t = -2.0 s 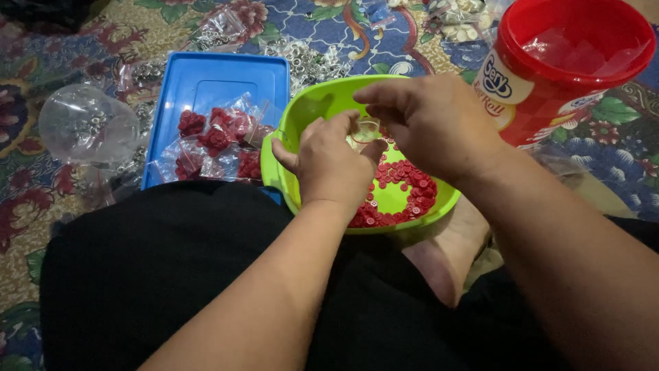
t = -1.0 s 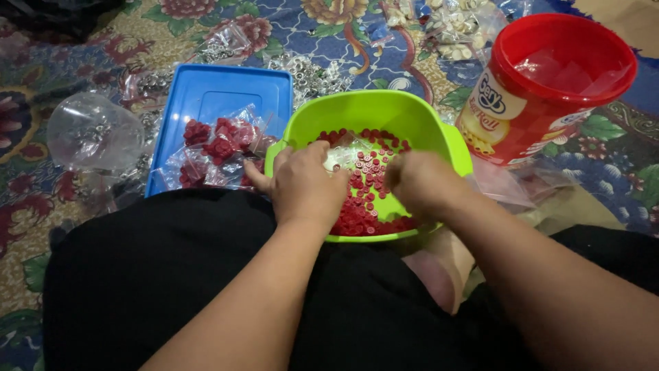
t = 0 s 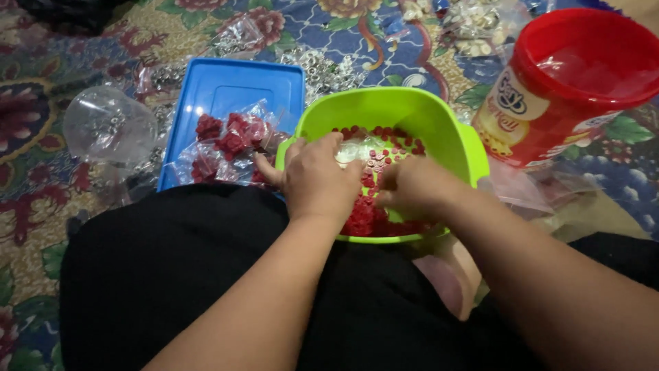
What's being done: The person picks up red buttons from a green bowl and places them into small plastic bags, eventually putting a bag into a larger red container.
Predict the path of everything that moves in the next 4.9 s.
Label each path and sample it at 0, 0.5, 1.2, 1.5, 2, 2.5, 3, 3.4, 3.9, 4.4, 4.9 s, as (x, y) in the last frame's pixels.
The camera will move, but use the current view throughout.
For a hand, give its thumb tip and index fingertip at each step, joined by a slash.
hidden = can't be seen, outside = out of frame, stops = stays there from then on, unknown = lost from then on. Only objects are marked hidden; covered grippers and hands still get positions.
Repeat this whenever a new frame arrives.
small clear zip bag: (350, 156) (359, 158) (374, 150) (370, 151) (360, 153) (366, 153) (357, 157) (384, 145) (374, 149) (352, 150) (384, 144)
left hand: (356, 160)/(339, 139) (369, 160)/(350, 141) (371, 165)/(366, 134) (373, 160)/(362, 136) (370, 156)/(354, 136) (370, 158)/(357, 137) (363, 163)/(351, 141) (395, 151)/(383, 135) (379, 156)/(367, 134) (361, 159)/(343, 138) (386, 156)/(380, 130)
right hand: (376, 201)/(379, 195) (401, 156)/(395, 147) (386, 133)/(377, 127) (399, 123)/(394, 127) (401, 171)/(402, 173) (396, 157)/(394, 153) (395, 173)/(399, 174) (398, 128)/(391, 120) (397, 127)/(389, 120) (401, 196)/(394, 194) (398, 130)/(382, 122)

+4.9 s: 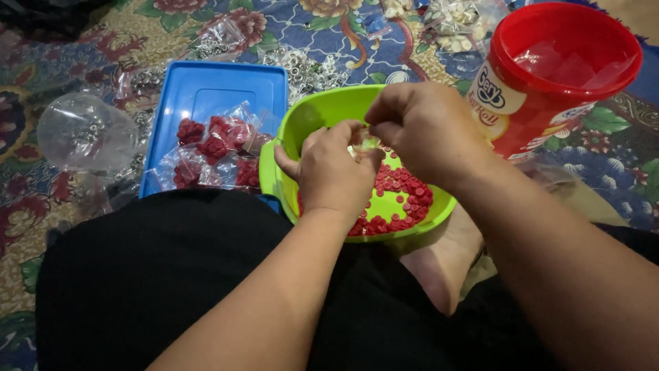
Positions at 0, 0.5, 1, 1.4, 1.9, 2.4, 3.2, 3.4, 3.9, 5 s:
small clear zip bag: (366, 142) (340, 151) (345, 153) (365, 144) (364, 144) (362, 143) (343, 150) (357, 147) (360, 145) (336, 152)
left hand: (368, 154)/(361, 128) (348, 158)/(332, 137) (355, 161)/(338, 141) (376, 151)/(364, 136) (378, 150)/(363, 136) (375, 151)/(359, 131) (353, 158)/(337, 133) (369, 153)/(354, 133) (373, 152)/(360, 134) (345, 157)/(328, 136)
right hand: (377, 128)/(362, 120) (374, 185)/(378, 182) (371, 164)/(374, 163) (370, 119)/(369, 115) (371, 114)/(372, 114) (371, 111)/(362, 113) (371, 136)/(367, 128) (368, 115)/(363, 108) (366, 115)/(367, 113) (374, 173)/(374, 171)

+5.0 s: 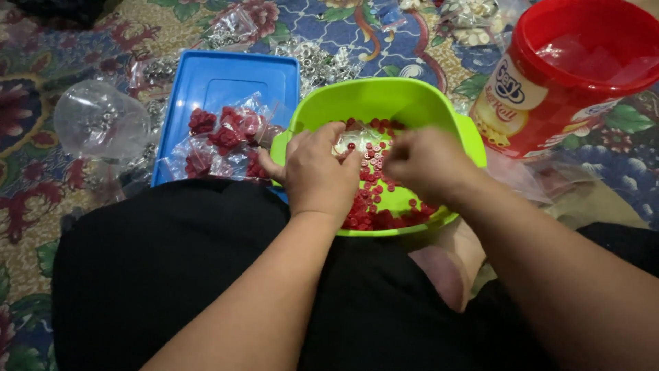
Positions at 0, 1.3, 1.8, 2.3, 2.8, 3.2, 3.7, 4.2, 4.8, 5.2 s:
small clear zip bag: (348, 145) (362, 149) (363, 147) (344, 146) (356, 148) (345, 148) (363, 145) (365, 143) (351, 148) (357, 150)
left hand: (357, 151)/(340, 130) (372, 157)/(355, 136) (370, 157)/(360, 134) (353, 153)/(337, 131) (366, 151)/(352, 131) (352, 152)/(338, 132) (372, 149)/(358, 127) (370, 151)/(359, 126) (361, 150)/(347, 128) (363, 157)/(352, 134)
right hand: (386, 168)/(386, 166) (381, 135)/(379, 126) (374, 129)/(371, 122) (397, 196)/(395, 198) (393, 135)/(388, 129) (392, 222)/(399, 217) (377, 125)/(369, 119) (382, 120)/(368, 111) (395, 228)/(399, 211) (385, 136)/(382, 126)

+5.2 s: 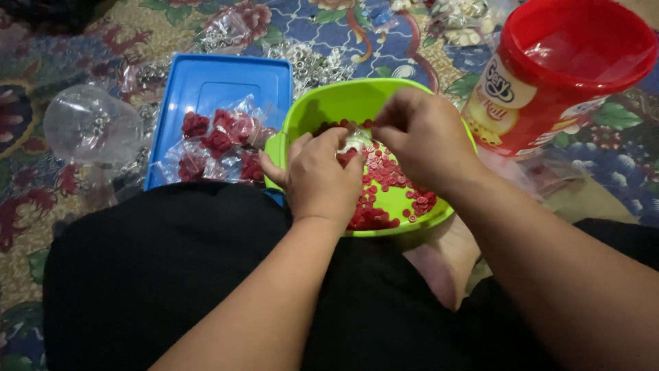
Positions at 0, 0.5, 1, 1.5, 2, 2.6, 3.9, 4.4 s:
small clear zip bag: (350, 150) (369, 134) (361, 133) (363, 140) (359, 145) (366, 175) (371, 188) (368, 179)
left hand: (356, 157)/(344, 134) (383, 149)/(351, 116) (367, 152)/(366, 138) (371, 157)/(371, 142) (358, 146)/(328, 124) (384, 170)/(385, 165) (376, 168)/(374, 168) (374, 158)/(375, 162)
right hand: (377, 136)/(374, 126) (389, 113)/(376, 111) (373, 127)/(369, 111) (376, 140)/(367, 120) (372, 144)/(373, 145) (380, 168)/(378, 166) (380, 173)/(379, 171) (379, 161)/(378, 165)

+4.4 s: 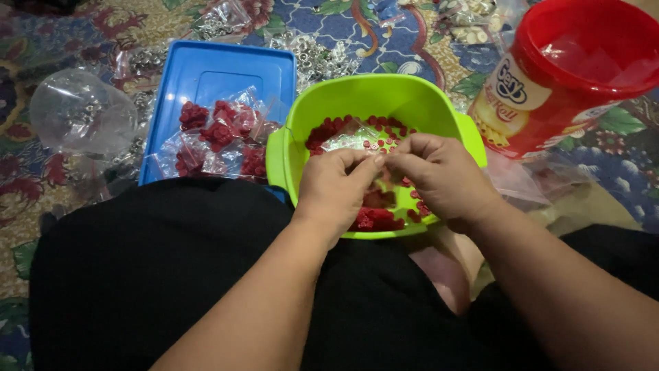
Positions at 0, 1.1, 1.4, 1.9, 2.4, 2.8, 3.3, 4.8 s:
small clear zip bag: (378, 180) (179, 116) stops
small clear zip bag: (350, 138) (369, 119) (360, 158) (382, 168) (379, 173) (384, 174) (329, 145) (350, 159)
left hand: (383, 158)/(383, 163) (370, 143)/(366, 142) (367, 155)/(363, 158) (381, 176)/(376, 184) (374, 178)/(371, 185) (392, 186)/(384, 144) (341, 149)/(323, 127) (359, 163)/(346, 148)
right hand: (388, 161)/(386, 165) (387, 120)/(401, 111) (375, 142)/(387, 120) (399, 165)/(393, 169) (385, 176)/(384, 170) (398, 163)/(394, 163) (377, 133)/(390, 127) (379, 158)/(380, 152)

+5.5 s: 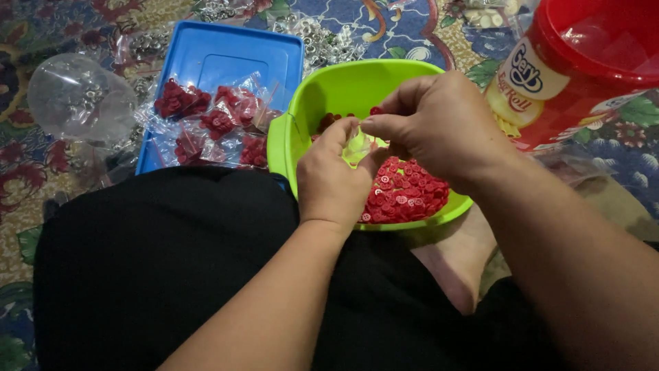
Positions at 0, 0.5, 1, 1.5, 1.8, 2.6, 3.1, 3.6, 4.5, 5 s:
small clear zip bag: (359, 144) (361, 143) (363, 143) (366, 145) (348, 132) (365, 138) (366, 137) (348, 132) (354, 133) (356, 134)
left hand: (385, 147)/(360, 123) (385, 149)/(358, 123) (389, 150)/(358, 125) (383, 149)/(363, 129) (369, 136)/(345, 115) (384, 146)/(361, 120) (384, 146)/(360, 121) (364, 142)/(342, 115) (371, 142)/(349, 116) (369, 142)/(348, 117)
right hand: (360, 123)/(373, 127) (372, 131)/(375, 119) (378, 117)/(362, 96) (385, 109)/(377, 98) (403, 198)/(400, 190) (384, 111)/(374, 109) (373, 96)/(373, 108) (399, 173)/(399, 170) (399, 158)/(398, 152) (388, 172)/(392, 167)

